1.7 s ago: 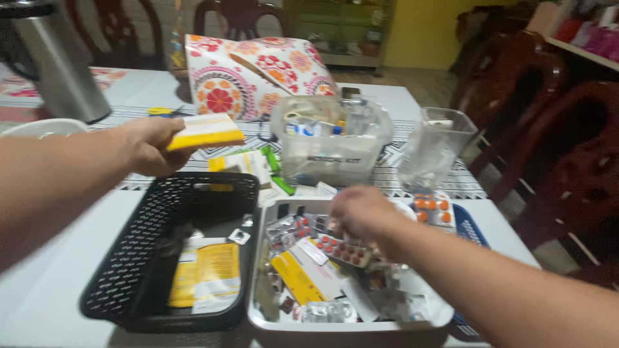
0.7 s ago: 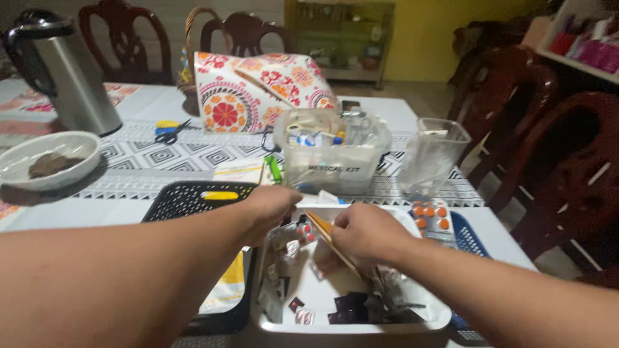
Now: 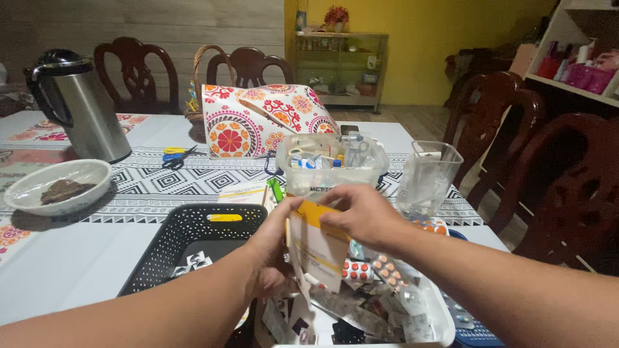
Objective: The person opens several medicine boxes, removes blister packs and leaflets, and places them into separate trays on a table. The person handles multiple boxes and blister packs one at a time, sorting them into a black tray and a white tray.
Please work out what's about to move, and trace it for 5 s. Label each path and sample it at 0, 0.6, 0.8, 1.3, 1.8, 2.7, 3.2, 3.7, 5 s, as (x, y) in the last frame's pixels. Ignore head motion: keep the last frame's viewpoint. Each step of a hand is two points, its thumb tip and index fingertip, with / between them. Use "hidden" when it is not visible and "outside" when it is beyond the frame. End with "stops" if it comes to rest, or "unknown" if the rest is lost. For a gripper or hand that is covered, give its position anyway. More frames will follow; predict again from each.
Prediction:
yellow and white medicine box: (317, 244) (287, 218) (276, 212) (256, 208) (222, 204) (189, 222) (247, 169) (227, 193) (252, 191)
yellow medicine sachets: hidden (260, 261) (251, 244) (253, 244) (230, 245) (209, 291) (209, 291) (209, 291) (234, 275)
left hand: (298, 198)/(325, 234) (250, 183)/(305, 208) (237, 183)/(298, 206) (238, 180)/(287, 196) (200, 190)/(245, 190) (163, 229)/(200, 227) (217, 169)/(232, 180) (220, 184)/(220, 190) (221, 296)/(227, 264)
right hand: (323, 218)/(322, 211) (330, 160)/(333, 161) (327, 166)/(332, 142) (287, 203)/(286, 216) (245, 235)/(251, 246) (254, 186)/(223, 208) (282, 163)/(282, 153) (395, 253)/(391, 257) (301, 309)/(301, 291)

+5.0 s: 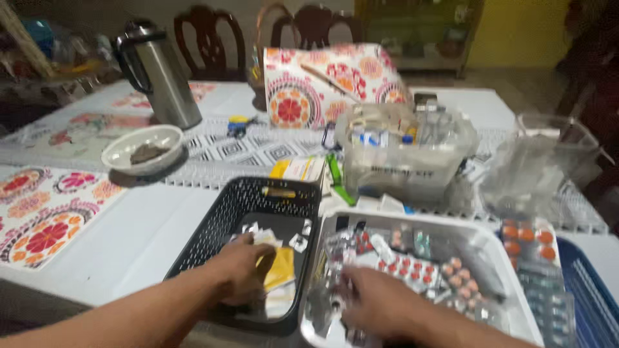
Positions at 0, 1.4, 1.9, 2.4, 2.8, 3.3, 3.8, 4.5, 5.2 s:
yellow medicine sachets: (277, 268) (271, 296) stops
silver blister pack: hidden (382, 251) (401, 224) (411, 229) (403, 219) (398, 220) (323, 188) (265, 248) (265, 248)
small blister pack of red pills: hidden (392, 274) (417, 261) (450, 248) (428, 209) (427, 205) (421, 209) (388, 190) (287, 238)
left hand: (265, 284)/(272, 251) (363, 244)/(370, 243) (374, 227)/(379, 240) (383, 243)/(389, 249) (395, 224)/(410, 233) (383, 205)/(399, 217) (325, 179)/(326, 185) (368, 193)/(370, 182) (264, 205)/(266, 208)
right hand: (347, 314)/(348, 294) (393, 265)/(394, 253) (419, 244)/(415, 248) (440, 226)/(438, 234) (405, 195)/(407, 206) (406, 193)/(406, 203) (408, 190)/(397, 202) (386, 178)/(368, 193) (365, 265)/(358, 244)

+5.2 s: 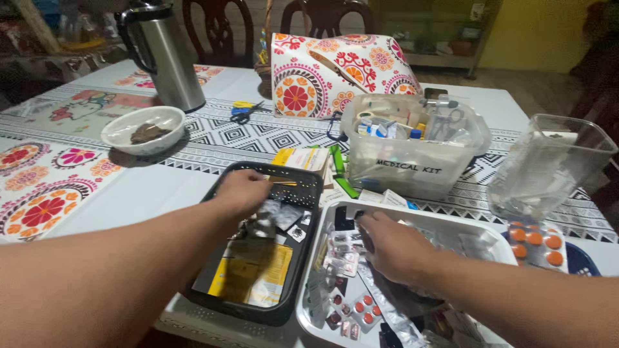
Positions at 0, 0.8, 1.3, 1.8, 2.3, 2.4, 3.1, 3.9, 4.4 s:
blister pack of ten red pills: hidden (404, 189) (380, 192) (381, 215) (265, 208) (268, 219) (287, 222) stops
blister pack of peach pills: (467, 285) (467, 285) (467, 285) (467, 285) (467, 285) (467, 285) (426, 242) (400, 188) (396, 204)
left hand: (267, 186)/(270, 190) (373, 177)/(382, 173) (367, 163)/(382, 167) (376, 189)/(373, 194) (263, 192)/(259, 203) (277, 174)/(276, 182) (430, 211)/(444, 230) (385, 183)/(408, 191) (386, 198)/(395, 217)
right hand: (369, 253)/(363, 232) (423, 183)/(409, 213) (399, 206)/(385, 204) (400, 192)/(384, 190) (470, 202)/(465, 209) (466, 224)/(463, 226) (429, 219)/(418, 215) (413, 181)/(402, 189) (410, 210)/(402, 210)

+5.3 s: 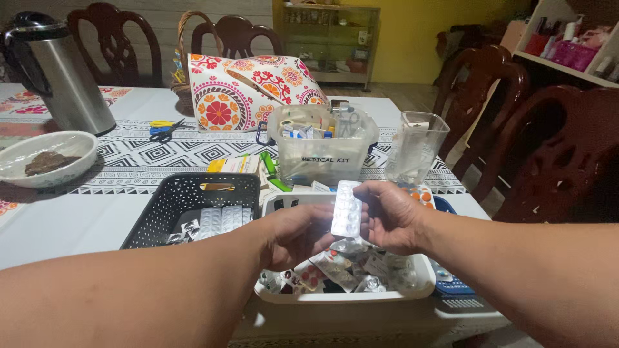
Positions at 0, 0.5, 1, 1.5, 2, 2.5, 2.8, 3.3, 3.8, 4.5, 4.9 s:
blister pack of peach pills: (347, 209) (430, 223) (443, 255) (441, 259) stops
narrow silver blister pack: hidden hidden hidden hidden (327, 200) (326, 185) (327, 188) (354, 180) (457, 244) hidden hidden
blister pack of green capsules: hidden hidden hidden hidden hidden hidden hidden hidden hidden (352, 214) (344, 199)
left hand: (340, 215)/(354, 209) (324, 218)/(328, 228) (295, 201)/(304, 213) (323, 222)/(327, 231) (301, 185)/(325, 211) (325, 208)/(339, 213) (326, 207)/(341, 211) (328, 211)/(333, 221) (310, 217)/(306, 223) (320, 211)/(318, 220) (323, 185)/(335, 198)
right hand: (355, 188)/(356, 198) (436, 206)/(429, 205) (451, 214)/(443, 240) (385, 239)/(412, 242) (357, 199)/(356, 193) (334, 166)/(324, 175) (334, 167)/(325, 175) (363, 170)/(358, 168) (464, 232)/(459, 232) (383, 207)/(370, 216) (356, 207)/(357, 212)

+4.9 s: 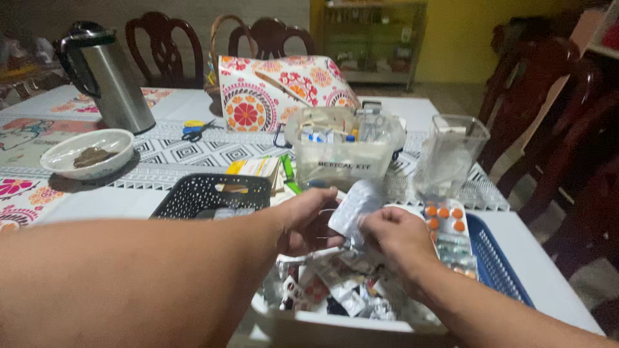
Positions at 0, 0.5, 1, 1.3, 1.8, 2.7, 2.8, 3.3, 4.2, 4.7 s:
blister pack of green capsules: (355, 211) (333, 197) (335, 202) (339, 204) (489, 202) (514, 275) (503, 257) (490, 243) (476, 257) hidden
left hand: (333, 194)/(346, 208) (315, 189)/(329, 194) (315, 194)/(337, 195) (318, 195)/(340, 195) (341, 204)/(345, 213) (350, 204)/(354, 214) (348, 203)/(352, 213) (338, 198)/(342, 211) (341, 205)/(340, 216) (302, 210)/(308, 219)
right hand: (368, 220)/(370, 225) (351, 198)/(346, 194) (346, 194)/(350, 198) (351, 195)/(351, 200) (488, 184)/(465, 188) (512, 253)/(514, 240) (509, 243)/(511, 226) (504, 230)/(502, 219) (473, 233)/(466, 230) (336, 288)/(353, 272)

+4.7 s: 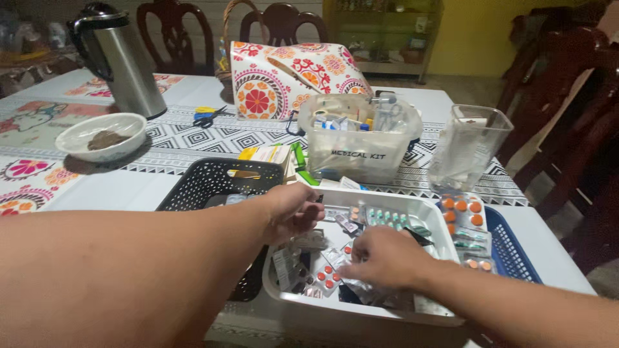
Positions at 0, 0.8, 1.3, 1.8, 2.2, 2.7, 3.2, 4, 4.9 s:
long silver foil pill strip: (352, 276) (351, 153) (353, 181) (361, 181) (486, 222) (522, 296) (522, 296) (522, 296) hidden
small square foil pill pack: hidden hidden hidden hidden hidden hidden hidden (395, 210) (370, 194)
left hand: (314, 197)/(320, 207) (349, 106)/(375, 110) (343, 136)/(368, 151) (352, 136)/(378, 148) (392, 151)/(403, 184) (354, 196)/(356, 215) (351, 235)/(353, 251) (381, 203)/(390, 222) (356, 189)/(367, 193)
right hand: (347, 276)/(364, 261) (355, 176)/(337, 194) (364, 198)/(340, 211) (371, 199)/(344, 213) (486, 217)/(490, 229) (434, 249)/(432, 244) (427, 265)/(417, 242) (410, 201)/(401, 208) (392, 202)/(387, 197)

